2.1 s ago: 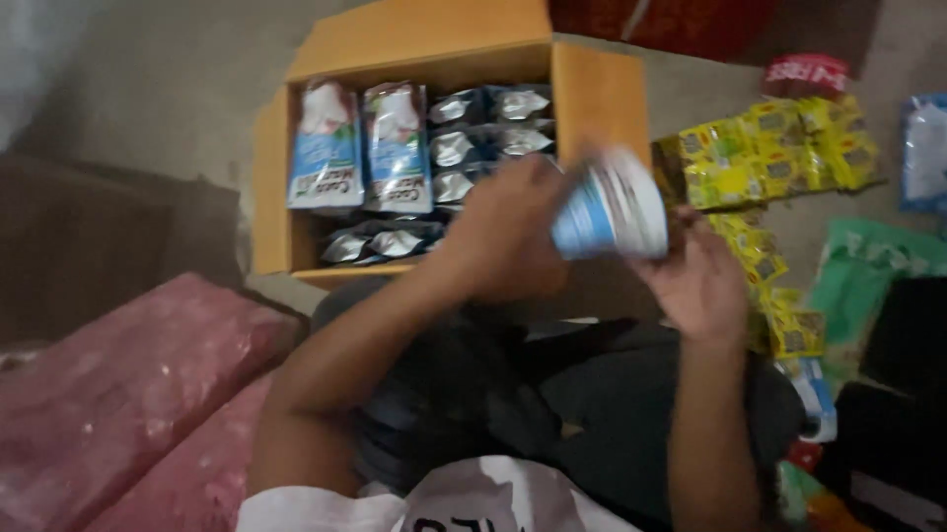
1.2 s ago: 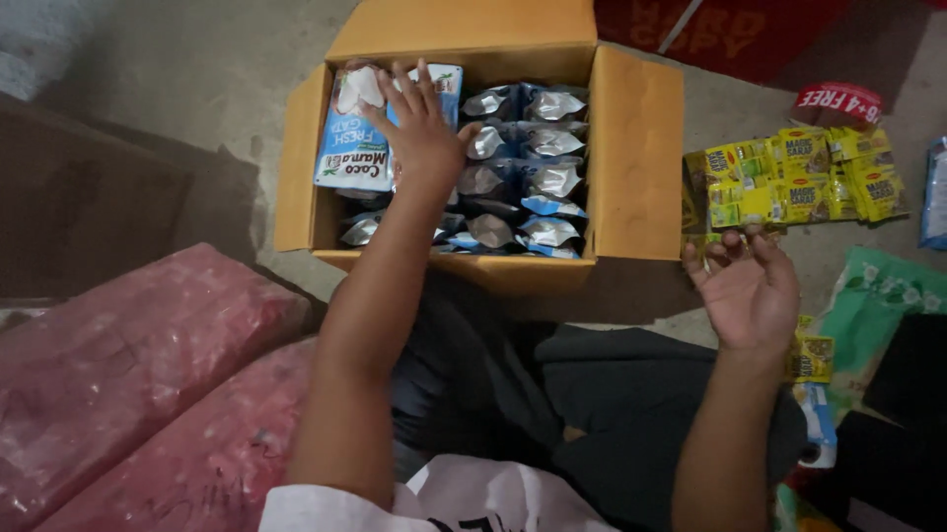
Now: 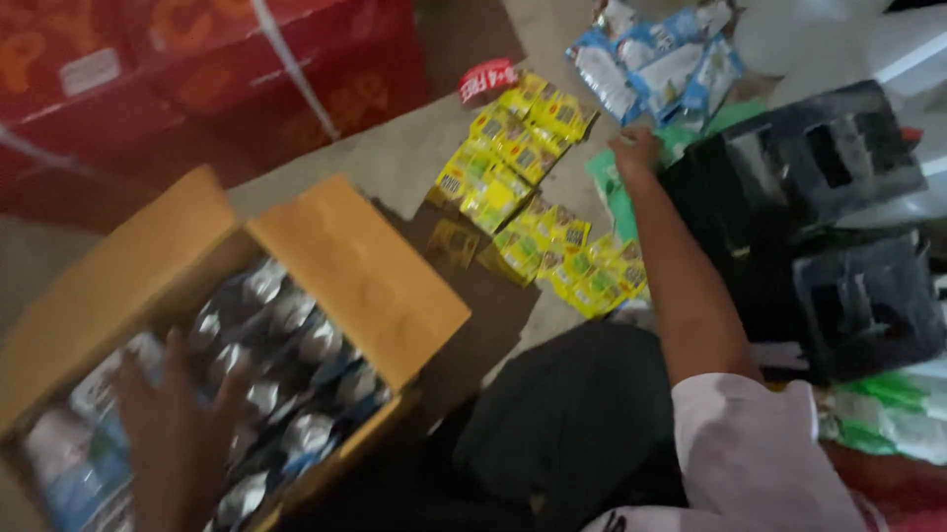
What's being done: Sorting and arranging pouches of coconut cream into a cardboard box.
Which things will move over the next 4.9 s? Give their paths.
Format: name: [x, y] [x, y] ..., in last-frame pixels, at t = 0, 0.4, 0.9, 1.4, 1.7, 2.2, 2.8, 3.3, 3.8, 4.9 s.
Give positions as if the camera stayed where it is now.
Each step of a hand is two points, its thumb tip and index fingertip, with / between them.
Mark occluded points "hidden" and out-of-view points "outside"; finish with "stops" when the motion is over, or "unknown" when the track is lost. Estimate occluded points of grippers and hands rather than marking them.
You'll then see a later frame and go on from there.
blue and white coconut cream pouch: [669, 71] [669, 71] [663, 65] [556, 124] [536, 229] [426, 286] [327, 386] [276, 429] [196, 378] [202, 369]
blue and white coconut cream pouch: [604, 80] [604, 80] [604, 80] [544, 176] [500, 246] [431, 353] stops
left hand: [246, 376]/[172, 335] [229, 382]/[201, 346] [227, 361]/[176, 327] [243, 335]/[209, 304] [255, 338]/[226, 309] [370, 379]/[326, 295] [310, 355]/[288, 314] [323, 386]/[237, 318] [255, 318]/[123, 304] [282, 313]/[200, 294]
right hand: [614, 135]/[619, 132] [608, 121]/[634, 99] [637, 90]/[651, 84] [608, 154]/[610, 155] [520, 258]/[521, 252] [479, 250]/[491, 247] [420, 356]/[420, 341] [389, 421]/[386, 399] [410, 348]/[399, 356] [430, 314]/[425, 320]

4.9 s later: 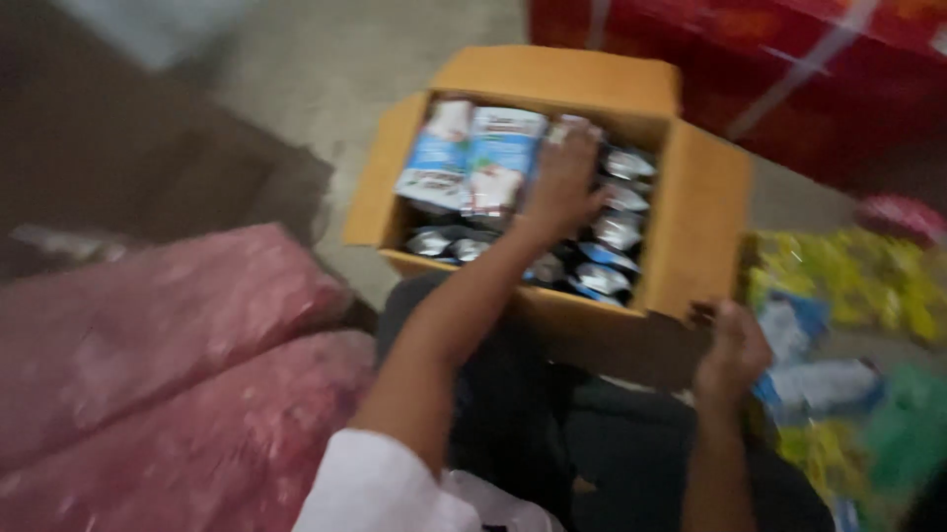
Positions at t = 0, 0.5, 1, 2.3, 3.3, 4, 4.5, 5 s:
blue and white coconut cream pouch: [565, 170] [567, 164] [574, 160] [550, 187] stops
blue and white coconut cream pouch: [818, 387] [818, 387] [818, 387] [851, 350] [727, 321] [719, 327] [640, 244] [552, 174]
left hand: [611, 192]/[594, 128] [616, 194]/[600, 129] [619, 183]/[605, 128] [649, 275]/[660, 271] [643, 294]/[662, 272] [668, 295]/[704, 282] [647, 221]/[650, 201] [568, 141]/[540, 115]

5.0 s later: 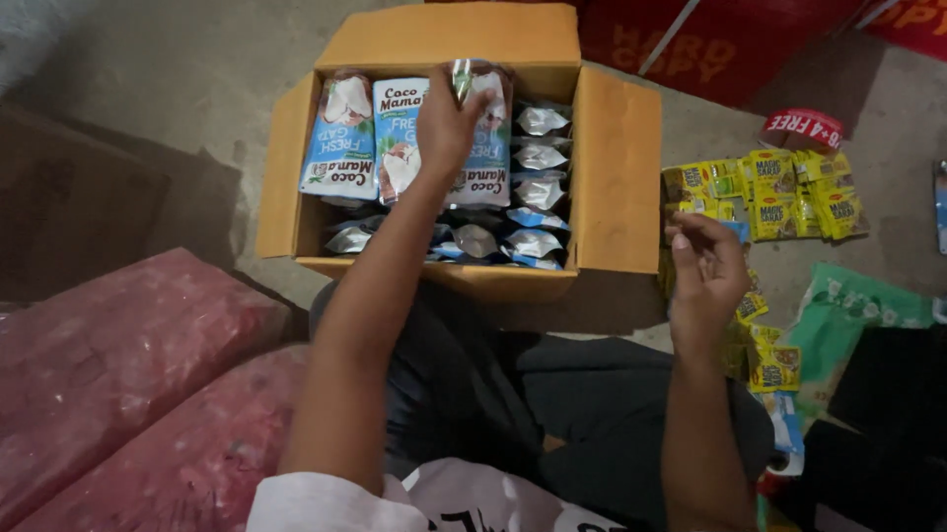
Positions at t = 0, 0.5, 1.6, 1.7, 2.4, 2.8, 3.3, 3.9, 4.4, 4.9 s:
blue and white coconut cream pouch: [478, 130] [471, 132] [494, 131] [494, 129] [489, 132] [489, 132] [463, 114] [501, 90] [467, 130] [462, 131]
blue and white coconut cream pouch: [725, 236] [725, 236] [725, 236] [725, 236] [722, 264] [792, 254] [768, 267] [751, 265] [742, 264] [731, 261]
left hand: [488, 91]/[454, 68] [512, 128]/[471, 60] [533, 143]/[502, 60] [533, 141]/[503, 59] [512, 89]/[471, 28] [438, 57]/[428, 12] [485, 85]/[446, 45] [515, 133]/[542, 66] [510, 194]/[537, 184] [521, 187]/[528, 138]
right hand: [679, 238]/[688, 219] [665, 230]/[668, 215] [796, 250]/[816, 244] [742, 255]/[779, 248] [696, 256]/[724, 254] [749, 245]/[791, 237] [729, 253]/[762, 247] [719, 251]/[753, 246] [717, 250]/[751, 242] [714, 248]/[746, 242]

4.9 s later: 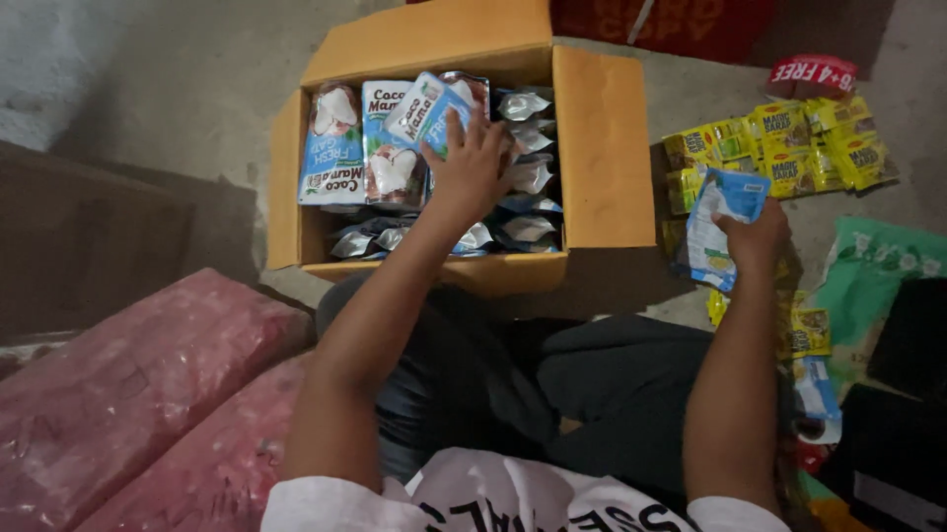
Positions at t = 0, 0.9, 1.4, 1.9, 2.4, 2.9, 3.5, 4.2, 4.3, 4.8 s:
blue and white coconut cream pouch: [724, 225] [720, 229] [744, 174] [612, 190] [523, 129] [527, 140] [524, 132] [518, 123] [518, 124] [538, 120]
left hand: [505, 173]/[506, 124] [510, 167]/[461, 83] [513, 146]/[475, 66] [597, 198]/[597, 173] [526, 135]/[510, 113] [528, 152]/[517, 89] [515, 193]/[512, 93] [530, 184]/[520, 105] [530, 177]/[516, 105] [547, 200]/[527, 104]
right hand: [715, 216]/[747, 206] [713, 220]/[741, 210] [740, 186]/[767, 166] [623, 230]/[630, 226] [705, 190]/[730, 172] [703, 187]/[718, 173] [704, 180]/[709, 170] [699, 173]/[703, 164] [700, 173]/[703, 164] [716, 182]/[728, 169]

